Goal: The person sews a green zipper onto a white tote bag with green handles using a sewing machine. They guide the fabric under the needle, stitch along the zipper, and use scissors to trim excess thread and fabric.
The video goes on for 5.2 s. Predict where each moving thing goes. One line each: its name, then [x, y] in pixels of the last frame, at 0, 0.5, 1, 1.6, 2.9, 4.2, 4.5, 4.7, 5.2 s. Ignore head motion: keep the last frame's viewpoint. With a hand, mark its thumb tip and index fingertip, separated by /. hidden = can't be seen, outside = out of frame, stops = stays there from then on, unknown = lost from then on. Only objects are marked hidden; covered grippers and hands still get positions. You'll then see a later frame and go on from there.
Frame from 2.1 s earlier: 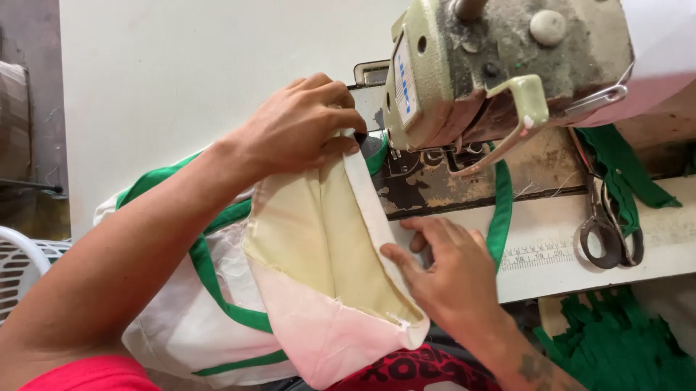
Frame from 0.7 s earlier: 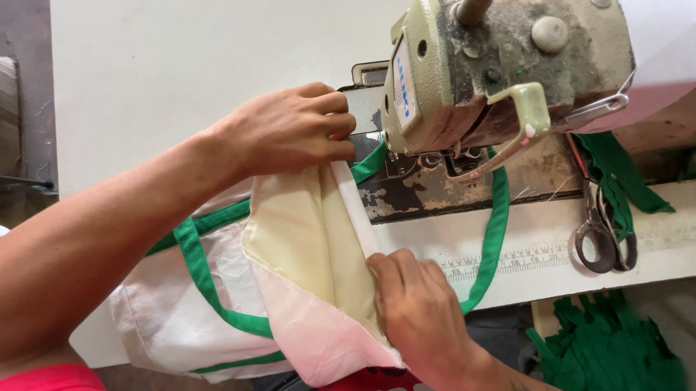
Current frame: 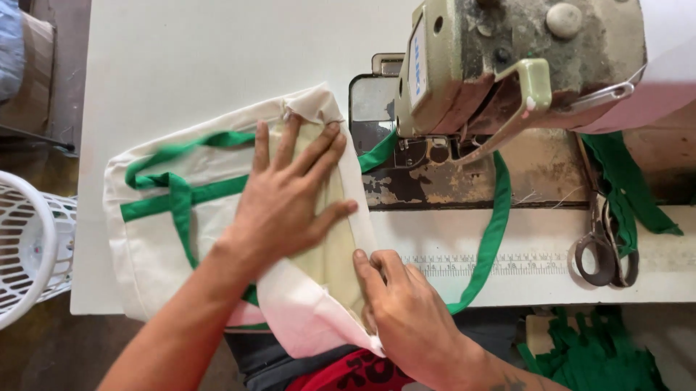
white tote bag with green handles: [245, 217] [271, 207] [280, 195] [279, 204] [297, 220] [285, 214] stops
green zipper: [622, 182] [622, 182] [622, 182] [622, 182] [622, 182] [622, 182] [625, 169] [632, 176] [523, 364]
left hand: [364, 204]/[347, 132] [385, 180]/[383, 105] [397, 163]/[394, 77] [401, 167]/[398, 88] [378, 214]/[344, 135] [272, 261]/[287, 239] unknown
right hand: [381, 294]/[359, 251] [456, 159]/[496, 143] [543, 109]/[540, 89] [439, 156]/[422, 136] [404, 224]/[405, 182] [677, 203]/[693, 192] [597, 195]/[622, 172] [632, 188]/[634, 183] outside

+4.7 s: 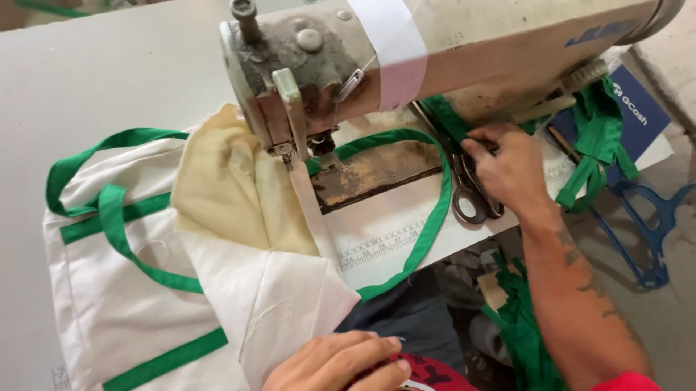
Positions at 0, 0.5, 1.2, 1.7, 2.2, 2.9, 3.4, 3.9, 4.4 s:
white tote bag with green handles: [190, 255] [190, 255] [190, 255] [190, 255] [190, 255] [190, 255] [190, 255] [202, 272] [207, 262]
green zipper: [462, 133] [428, 301] [374, 240] [377, 239] [379, 239] [372, 241] [251, 321] [274, 235] [291, 234]
large metal scissors: [461, 174] [461, 174] [463, 169] [528, 233] [483, 329] [523, 224] [478, 165] stops
left hand: [399, 378]/[407, 357] [388, 256]/[396, 225] [372, 234]/[373, 203] [358, 208]/[338, 179] [357, 211]/[327, 181] [369, 241]/[363, 227] [243, 306]/[218, 274] [247, 161]/[234, 137] [287, 197]/[284, 182]
right hand: [467, 141]/[470, 137] [483, 348]/[470, 339] [465, 213]/[469, 167] [560, 275]/[551, 241] [527, 334]/[498, 329] [531, 284]/[535, 241] [441, 230]/[433, 173] [305, 218]/[266, 217] [302, 225]/[287, 216]

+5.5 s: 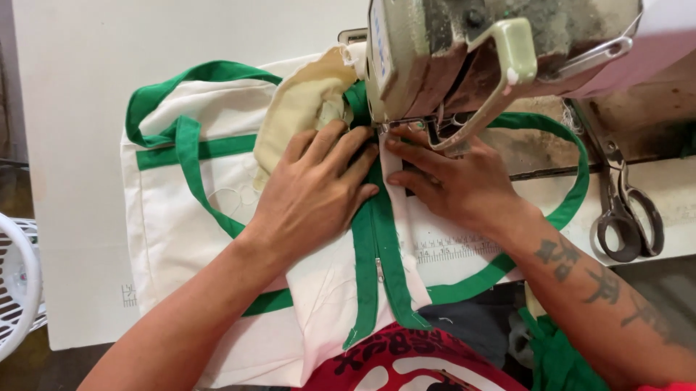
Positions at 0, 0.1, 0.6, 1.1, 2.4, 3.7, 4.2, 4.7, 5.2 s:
left hand: [379, 189]/[374, 145] [379, 188]/[374, 146] [380, 186]/[377, 146] [377, 183]/[377, 150] [379, 186]/[378, 160] [376, 191]/[378, 164] [377, 192]/[380, 163] [378, 191]/[382, 162] [382, 193]/[386, 159]
right hand: [395, 179]/[393, 143] [393, 180]/[391, 142] [389, 184]/[391, 140] [393, 184]/[392, 140] [398, 167]/[390, 148] [454, 105]/[417, 104] [412, 123]/[404, 108] [600, 130]/[617, 113] outside

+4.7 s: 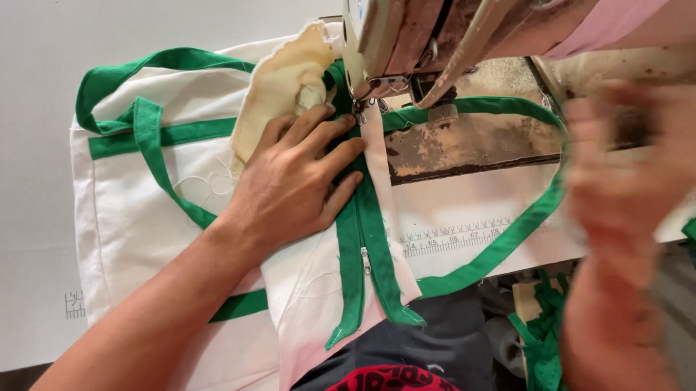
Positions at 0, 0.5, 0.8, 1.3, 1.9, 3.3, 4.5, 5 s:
white tote bag with green handles: [234, 212] [238, 206] [238, 213] [231, 218] [231, 219] [242, 225] [241, 242] [246, 231]
left hand: [361, 174]/[364, 144] [365, 176]/[368, 141] [364, 180]/[367, 144] [359, 180]/[362, 145] [360, 177]/[363, 143] [355, 195]/[361, 140] [212, 277]/[211, 197] outside
right hand: [580, 113]/[595, 94] [682, 149]/[680, 119] [665, 152]/[670, 132] [441, 93]/[389, 102] [394, 114]/[402, 112] [461, 118]/[461, 117] outside [395, 326]/[381, 330]

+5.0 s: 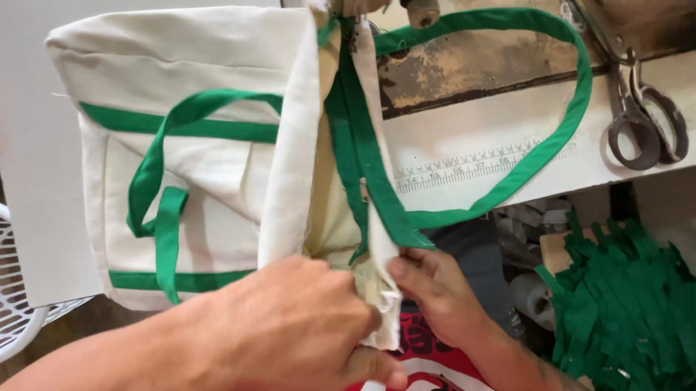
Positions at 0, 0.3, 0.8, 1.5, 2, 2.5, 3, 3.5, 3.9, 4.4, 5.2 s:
white tote bag with green handles: [234, 163] [238, 158] [242, 161] [239, 154] [236, 151] [224, 157] [228, 165] [221, 165] [227, 167] [226, 166] [220, 163]
green zipper: [353, 130] [348, 126] [342, 132] [341, 127] [343, 130] [346, 124] [349, 131] [348, 123] [348, 127] [344, 118] [346, 129]
left hand: [415, 357]/[327, 338] [379, 226]/[399, 175] [360, 235]/[385, 221] [351, 234]/[374, 226] [368, 241]/[377, 212] [342, 232]/[380, 200] [338, 222]/[360, 180] [360, 197]/[354, 173] [362, 188]/[352, 175] [363, 194]/[366, 160] [348, 159]/[351, 114]
right hand: [394, 258]/[382, 264] [416, 268]/[435, 288] [405, 250]/[419, 275] [390, 263]/[408, 290] [391, 255]/[408, 279] [396, 246]/[401, 261] [412, 247]/[410, 269] [402, 246]/[419, 276] [395, 255]/[425, 278] [416, 255]/[429, 274] [374, 174]/[356, 102]

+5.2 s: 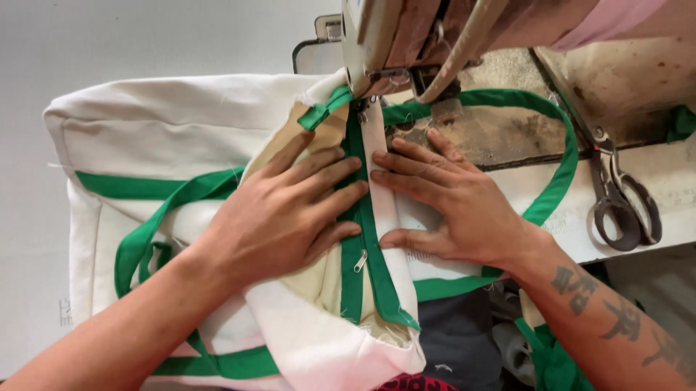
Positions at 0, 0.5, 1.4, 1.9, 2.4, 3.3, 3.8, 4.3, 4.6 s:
white tote bag with green handles: [228, 228] [222, 223] [223, 184] [219, 181] [272, 222] [251, 201] [243, 193] [239, 202] [237, 198]
green zipper: [357, 195] [355, 194] [345, 116] [342, 120] [346, 134] [353, 162] [350, 165] stops
left hand: [363, 231]/[367, 184] [358, 218]/[369, 186] [342, 168]/[361, 136] [380, 292]/[318, 258] [218, 375]/[222, 309] [366, 255]/[362, 237] [355, 264]/[374, 242] [361, 275]/[382, 250] [360, 264]/[374, 241]
right hand: [384, 243]/[371, 173] [383, 240]/[370, 171] [376, 186]/[366, 122] [374, 167]/[379, 95] outside outside/[422, 380] [416, 297]/[438, 335] [395, 310]/[420, 344] [399, 320]/[401, 326]

